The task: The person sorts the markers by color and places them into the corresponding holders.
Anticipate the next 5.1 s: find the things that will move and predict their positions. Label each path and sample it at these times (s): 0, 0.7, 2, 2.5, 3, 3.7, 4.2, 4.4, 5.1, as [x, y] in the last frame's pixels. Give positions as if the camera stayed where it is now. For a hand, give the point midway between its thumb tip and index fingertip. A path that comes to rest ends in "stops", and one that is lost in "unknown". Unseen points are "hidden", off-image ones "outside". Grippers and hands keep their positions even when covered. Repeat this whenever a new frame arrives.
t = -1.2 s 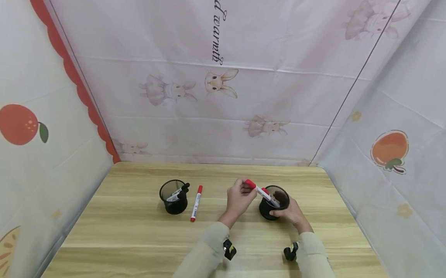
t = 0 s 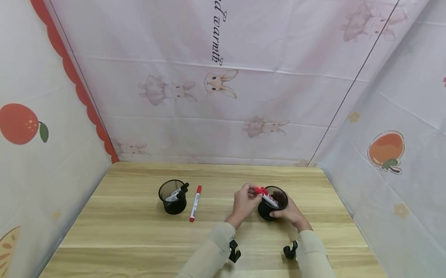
left hand: [256, 192] [256, 194] [233, 196] [221, 198] [213, 198] [205, 199] [201, 199] [199, 198] [200, 194]

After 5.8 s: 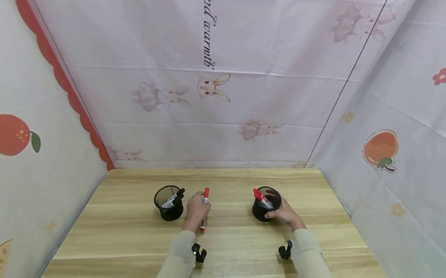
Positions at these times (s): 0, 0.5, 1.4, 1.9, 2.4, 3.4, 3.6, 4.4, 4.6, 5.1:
white marker with red cap: [205, 210] [214, 210] [226, 205] [233, 199] [237, 195] [247, 193] [250, 194] [257, 197] [258, 198] [260, 199]
left hand: [203, 198] [212, 198] [219, 197] [224, 195] [227, 191] [237, 190] [239, 190] [246, 192] [247, 192] [250, 194]

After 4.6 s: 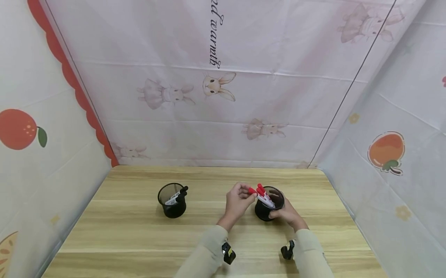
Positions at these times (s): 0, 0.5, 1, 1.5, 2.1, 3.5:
left hand: [250, 191] [253, 193] [254, 195] [258, 197] [256, 197] [239, 197]

